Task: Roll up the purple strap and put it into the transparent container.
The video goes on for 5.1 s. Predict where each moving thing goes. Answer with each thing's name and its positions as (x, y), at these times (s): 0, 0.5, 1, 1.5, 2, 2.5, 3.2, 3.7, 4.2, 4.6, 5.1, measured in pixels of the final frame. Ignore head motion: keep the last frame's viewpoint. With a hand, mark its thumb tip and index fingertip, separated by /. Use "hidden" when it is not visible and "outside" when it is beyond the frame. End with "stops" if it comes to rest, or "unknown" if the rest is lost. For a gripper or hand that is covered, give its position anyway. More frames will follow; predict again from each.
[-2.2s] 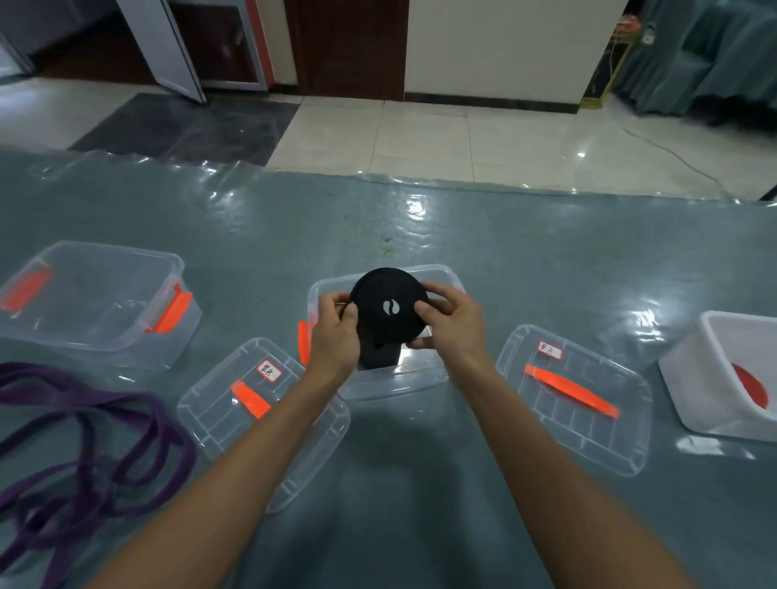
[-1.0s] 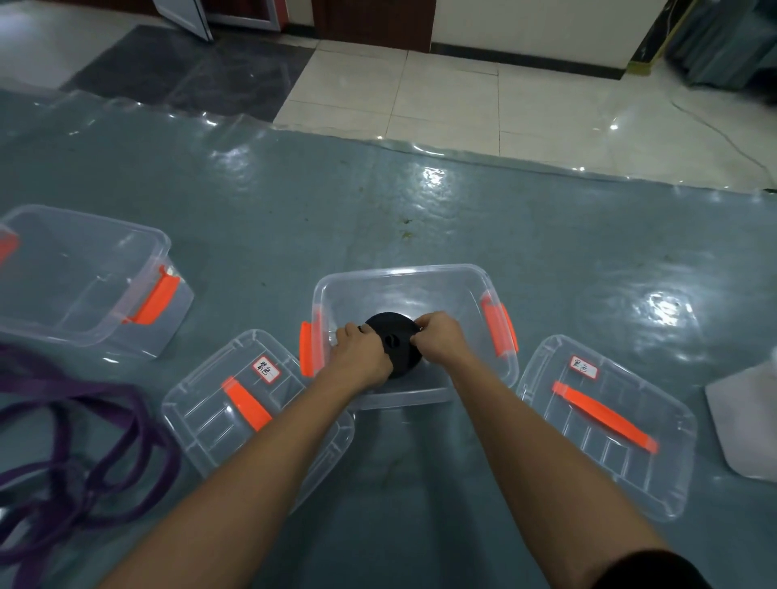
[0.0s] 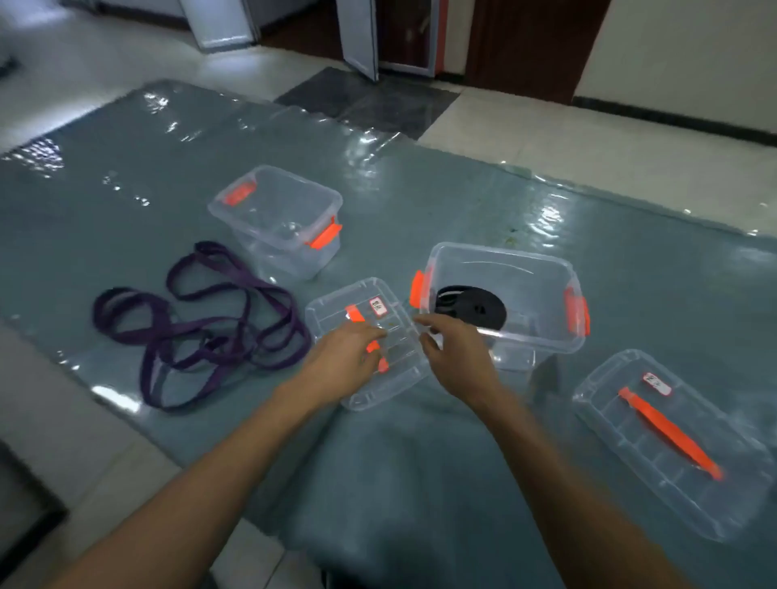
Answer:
purple strap: (182, 334) (182, 334) (210, 336) (196, 299) (213, 282) (191, 271) (207, 279) (224, 267) (240, 240) (245, 245) (247, 260)
purple strap: (243, 291) (243, 291) (243, 291) (238, 297) (255, 301) stops
left hand: (373, 352)/(385, 334) (217, 375)/(224, 353) (184, 399)/(199, 380) (115, 282)/(127, 279) (143, 249)/(159, 238) (167, 213)/(176, 204) (180, 214)/(195, 213) (185, 222)/(191, 207) (176, 218)/(163, 198) (186, 231)/(189, 222) (182, 244)/(184, 243)
right hand: (424, 338)/(416, 319) (269, 367)/(267, 348) (224, 368)/(229, 354) (192, 271)/(184, 260) (189, 210)/(183, 207) (167, 202)/(156, 177) (201, 216)/(202, 209) (185, 209)/(178, 200) (173, 217)/(181, 211) (179, 228)/(174, 220) (179, 245)/(180, 230)

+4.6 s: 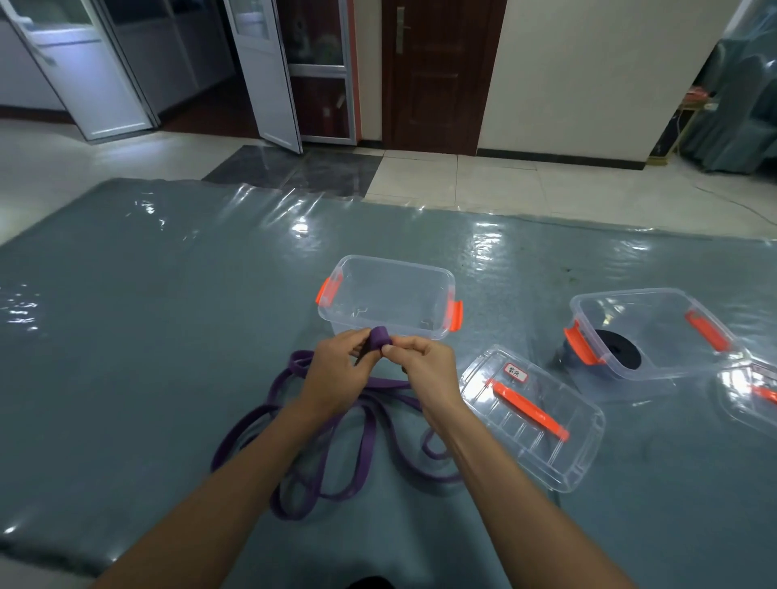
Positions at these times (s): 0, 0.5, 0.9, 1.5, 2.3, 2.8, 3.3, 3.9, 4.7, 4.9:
purple strap: (375, 347) (378, 364) (389, 354) (388, 366) (389, 366) (394, 350) (396, 347) (387, 355) (387, 358) (394, 345)
left hand: (382, 351)/(383, 340) (375, 368)/(373, 365) (390, 365)/(393, 342) (385, 369)/(385, 362) (390, 370)/(392, 357) (392, 358)/(393, 331) (391, 349)/(387, 326) (382, 358)/(387, 335) (388, 358)/(390, 333) (386, 351)/(379, 323)
right hand: (385, 350)/(383, 342) (387, 370)/(380, 353) (401, 362)/(396, 345) (397, 377)/(390, 367) (401, 378)/(391, 354) (400, 364)/(400, 344) (412, 354)/(407, 335) (400, 365)/(394, 339) (403, 366)/(393, 344) (409, 356)/(407, 335)

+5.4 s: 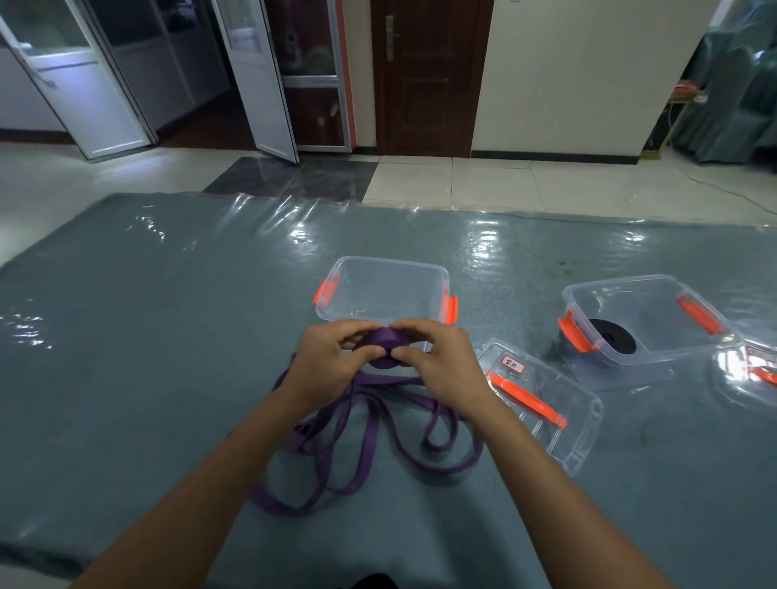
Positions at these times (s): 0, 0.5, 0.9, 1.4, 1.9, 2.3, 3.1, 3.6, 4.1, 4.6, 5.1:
purple strap: (385, 347) (379, 356) (385, 334) (388, 342) (381, 355) (377, 343) (309, 301) (289, 262) (273, 264) (278, 273) (290, 276)
left hand: (379, 349)/(380, 324) (371, 358)/(371, 334) (374, 337)/(372, 314) (381, 344)/(381, 317) (371, 357)/(374, 332) (366, 347)/(364, 322) (296, 306)/(295, 282) (274, 270)/(268, 242) (260, 265)/(253, 240) (267, 284)/(273, 262) (271, 277)/(277, 255)
right hand: (397, 352)/(390, 327) (391, 357)/(389, 326) (400, 341)/(401, 319) (399, 345)/(401, 318) (395, 359)/(391, 329) (393, 355)/(395, 334) (322, 315)/(326, 291) (309, 268)/(309, 242) (292, 271)/(299, 246) (290, 274)/(295, 247) (309, 280)/(314, 262)

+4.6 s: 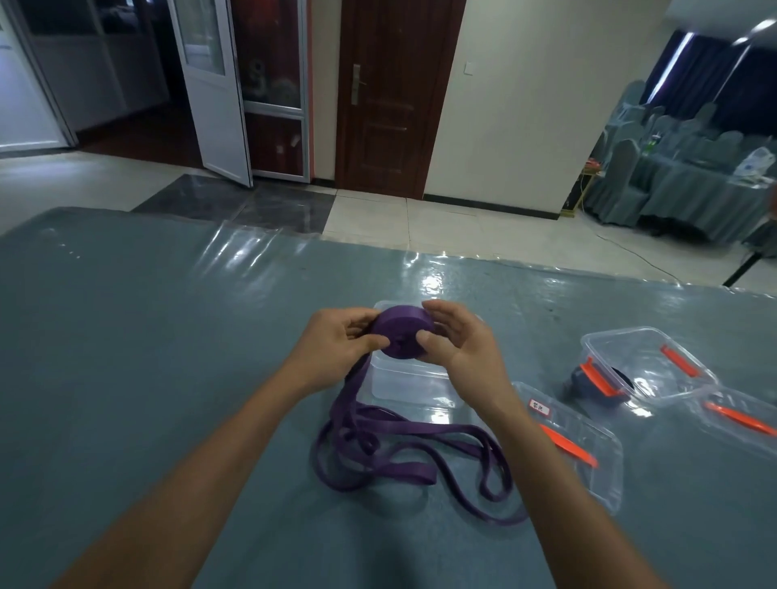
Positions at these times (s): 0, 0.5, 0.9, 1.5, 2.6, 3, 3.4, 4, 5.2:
purple strap: (402, 332) (412, 335) (409, 314) (407, 245) (389, 273) (394, 332) (409, 326) (408, 328) (368, 235)
left hand: (386, 342)/(391, 319) (401, 336)/(400, 313) (395, 312)/(397, 292) (389, 246)/(389, 225) (368, 266)/(377, 248) (386, 323)/(396, 310) (390, 332)/(392, 307) (390, 333)/(391, 304) (348, 246)/(352, 223)
right hand: (421, 334)/(424, 307) (433, 340)/(431, 320) (387, 381)/(395, 360) (403, 353)/(398, 353) (399, 386)/(402, 363) (404, 336)/(411, 305) (424, 329)/(429, 307) (418, 330)/(424, 305) (382, 412)/(382, 410)

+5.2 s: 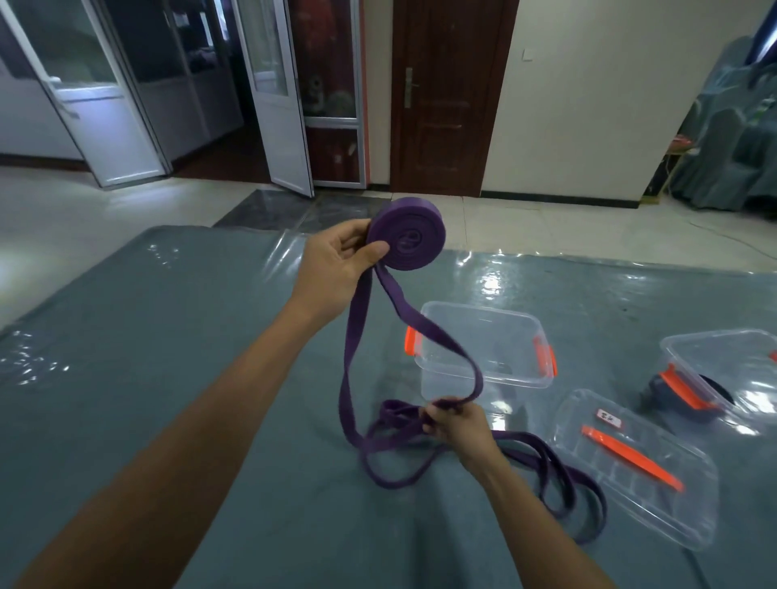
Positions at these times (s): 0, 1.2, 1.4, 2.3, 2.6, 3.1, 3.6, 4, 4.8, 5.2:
purple strap: (407, 236) (349, 224) (353, 225) (432, 363) (447, 351) (447, 355) (445, 367) (446, 347) (447, 350) (444, 365)
left hand: (383, 247)/(387, 224) (330, 237)/(330, 219) (333, 239)/(334, 223) (423, 359)/(430, 347) (426, 355)/(423, 330) (436, 355)/(438, 333) (429, 371)/(435, 350) (427, 353)/(423, 328) (424, 360)/(420, 334) (423, 362)/(427, 339)
right hand: (427, 414)/(428, 412) (447, 431)/(435, 431) (439, 440)/(435, 436) (442, 369)/(439, 353) (459, 356)/(458, 336) (456, 353)/(452, 338) (454, 366)/(453, 331) (468, 349)/(468, 326) (472, 350)/(474, 324) (459, 365)/(443, 328)

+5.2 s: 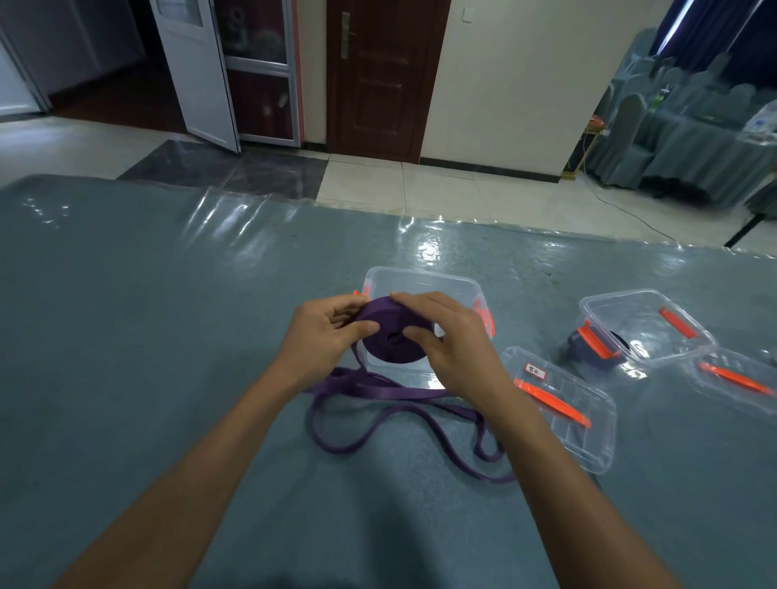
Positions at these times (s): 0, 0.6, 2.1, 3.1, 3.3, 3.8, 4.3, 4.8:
purple strap: (396, 329) (393, 323) (393, 324) (380, 323) (391, 326) (418, 298) (412, 314) (399, 325)
left hand: (375, 326)/(378, 303) (374, 329)/(374, 307) (364, 320)/(366, 296) (358, 301)/(375, 291) (376, 300)/(392, 297) (400, 283)/(403, 280) (393, 312)/(398, 315) (396, 335)/(395, 334)
right hand: (411, 329)/(395, 291) (410, 324)/(419, 269) (413, 332)/(424, 293) (371, 372)/(405, 296) (384, 360)/(410, 296) (408, 316)/(427, 281) (407, 334)/(418, 305) (399, 351)/(404, 322)

